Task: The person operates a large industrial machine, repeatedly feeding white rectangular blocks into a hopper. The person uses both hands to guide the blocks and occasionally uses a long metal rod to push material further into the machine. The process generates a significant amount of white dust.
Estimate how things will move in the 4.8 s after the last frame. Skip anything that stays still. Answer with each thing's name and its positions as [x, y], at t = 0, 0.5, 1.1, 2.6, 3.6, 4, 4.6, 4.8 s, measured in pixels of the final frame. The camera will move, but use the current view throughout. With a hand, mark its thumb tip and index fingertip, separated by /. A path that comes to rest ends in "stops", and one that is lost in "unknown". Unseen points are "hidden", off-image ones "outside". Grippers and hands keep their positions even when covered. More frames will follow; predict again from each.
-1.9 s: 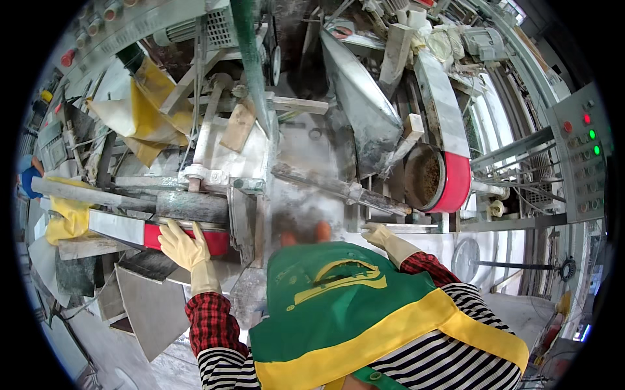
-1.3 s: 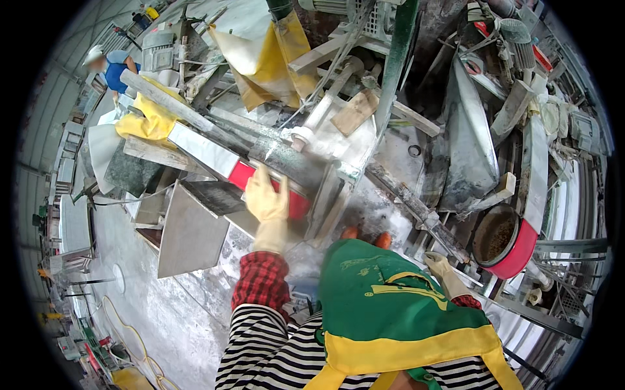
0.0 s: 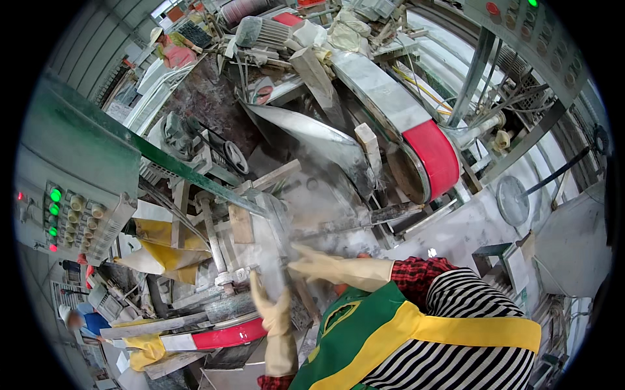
white rectangular tile: [270, 270] [418, 142] [421, 132] [407, 117] stops
left hand: [286, 293]/[254, 277] [308, 276]/[296, 258] [280, 283]/[273, 272] [237, 314]/[215, 317] [244, 314]/[220, 315] [205, 323]/[188, 330] [208, 327]/[195, 332] [211, 329]/[196, 333]
right hand: [299, 266]/[299, 248] [411, 149]/[426, 138] [433, 137]/[437, 134] [368, 253]/[365, 245] [388, 252]/[385, 243] [397, 249]/[394, 242] [346, 253]/[343, 244] [357, 246]/[355, 237]

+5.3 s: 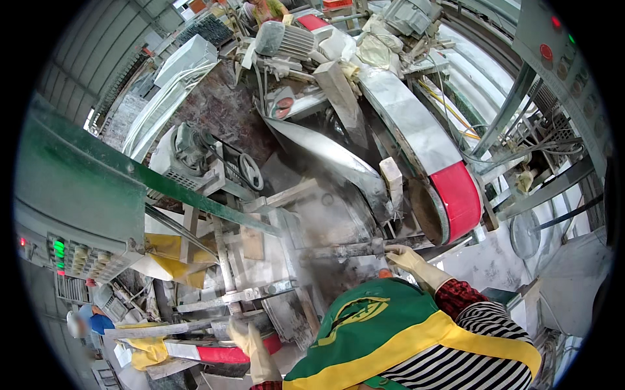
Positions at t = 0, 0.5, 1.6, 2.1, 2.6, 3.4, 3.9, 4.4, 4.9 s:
white rectangular tile: [237, 330] [413, 197] [444, 169] [445, 164] [445, 164] [445, 164] [445, 164] [445, 164] hidden
white rectangular tile: [189, 352] [189, 352] [189, 352] [189, 352] [194, 351] [214, 352] [293, 252] [455, 183] [445, 180]
left hand: [251, 325]/[231, 317] [406, 248]/[405, 212] [267, 295]/[259, 288] [215, 346]/[198, 355] [208, 337]/[195, 342] [234, 345]/[217, 341] [320, 282]/[303, 254] [324, 276]/[315, 253] [288, 291]/[278, 277]
right hand: [386, 255]/[382, 250] [413, 210]/[419, 187] [424, 183]/[424, 172] [362, 236]/[359, 229] [366, 256]/[364, 249] [376, 266]/[375, 260] [314, 266]/[318, 235] [451, 191]/[469, 180] [450, 191]/[457, 176]

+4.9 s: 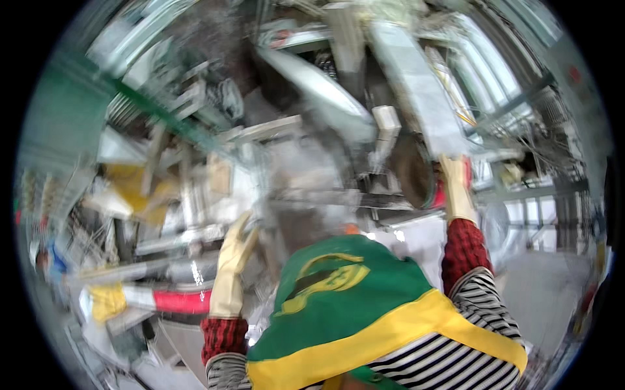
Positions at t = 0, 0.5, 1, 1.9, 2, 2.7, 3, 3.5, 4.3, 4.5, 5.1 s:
white rectangular tile: [447, 146] [424, 156] [424, 156] [424, 156] [424, 156] hidden hidden hidden hidden hidden hidden
left hand: [257, 231]/[248, 213] [188, 262]/[178, 257] [179, 274]/[170, 273] [182, 274]/[173, 273] [182, 274]/[173, 273] [185, 274]/[175, 274] [188, 274]/[177, 273] [194, 274]/[180, 271] [201, 274]/[185, 270] [204, 274]/[187, 269] [211, 273]/[193, 268]
right hand: [443, 161]/[452, 149] [380, 175]/[382, 161] [361, 209]/[361, 200] [349, 216]/[344, 206] [349, 215]/[344, 206] [357, 217]/[351, 208] [357, 219]/[353, 209] [357, 221]/[354, 210] [354, 222]/[350, 211] [354, 222]/[350, 212] [359, 221]/[354, 212]

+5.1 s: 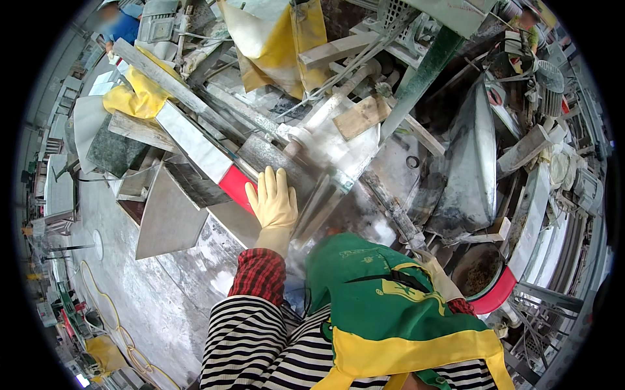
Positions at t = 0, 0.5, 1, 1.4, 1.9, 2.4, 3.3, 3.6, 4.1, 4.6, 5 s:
white rectangular tile: [217, 167] [209, 157] [257, 204] [460, 205] [508, 274] [507, 273] [510, 274] [509, 276] [517, 270] stops
white rectangular tile: hidden hidden [191, 142] [191, 142] [191, 142] [191, 142] [191, 142] [191, 142] [198, 148] [206, 153] [256, 204]
left hand: [291, 190]/[281, 170] [251, 158]/[221, 144] [271, 216]/[245, 198] [430, 239]/[447, 199] [390, 206]/[400, 179] [261, 177]/[239, 158] [270, 186]/[248, 166] [257, 174]/[232, 156] [214, 163]/[205, 146] [225, 158]/[214, 150] [257, 222]/[237, 194]
right hand: [414, 260]/[414, 250] [413, 260]/[413, 250] [410, 267]/[410, 258] [436, 230]/[438, 208] [496, 275]/[508, 277] [497, 273]/[507, 277] [505, 267]/[508, 274] [506, 283]/[507, 279] [471, 273]/[474, 268] [449, 241]/[452, 234] [409, 222]/[409, 211]

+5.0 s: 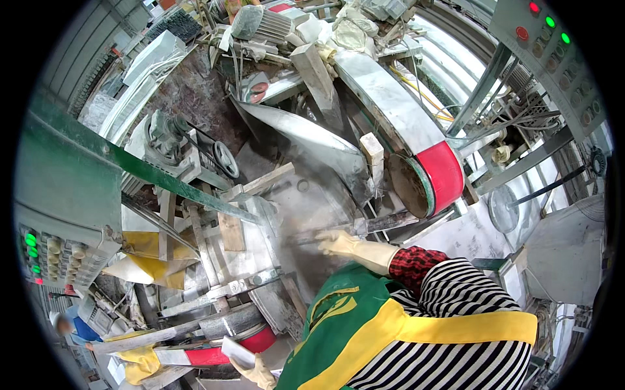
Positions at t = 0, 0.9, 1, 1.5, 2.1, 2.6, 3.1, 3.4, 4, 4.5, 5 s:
white rectangular tile: [238, 353] [440, 153] [436, 150] stops
left hand: [256, 357]/[230, 357] [291, 276]/[284, 262] [283, 280]/[276, 267] [255, 288]/[250, 279] [215, 340]/[204, 340] [219, 337]/[208, 340] [224, 335]/[210, 339] [224, 336]/[211, 341] [228, 334]/[213, 339] [231, 334]/[215, 340] [236, 333]/[218, 338]
right hand: [319, 247]/[313, 238] [431, 162]/[447, 154] [428, 160]/[445, 153] [422, 164]/[441, 157] [378, 243]/[375, 233] [377, 252]/[373, 240] [400, 251]/[396, 242] [400, 254]/[397, 247] [393, 253]/[391, 243] stops

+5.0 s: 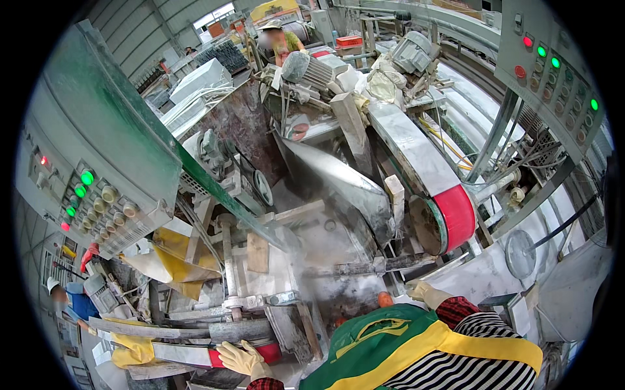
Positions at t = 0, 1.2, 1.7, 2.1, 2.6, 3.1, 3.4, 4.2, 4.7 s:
white rectangular tile: [199, 356] [199, 356] [199, 356] [199, 356] [207, 360] [240, 355] [294, 293] [448, 187] [447, 185]
left hand: [243, 343]/[223, 344] [253, 344]/[232, 344] [259, 345]/[237, 344] [261, 345]/[240, 343] [216, 345]/[201, 356] [258, 348]/[234, 351] [307, 308]/[277, 292] [235, 347]/[217, 341] [242, 349]/[223, 341]
right hand: [405, 294]/[406, 285] [405, 295]/[404, 286] [404, 296]/[404, 285] [404, 297]/[404, 286] [408, 290]/[406, 282] [391, 289]/[388, 280] [323, 289]/[318, 277] [439, 194]/[455, 187] [449, 190]/[452, 188]

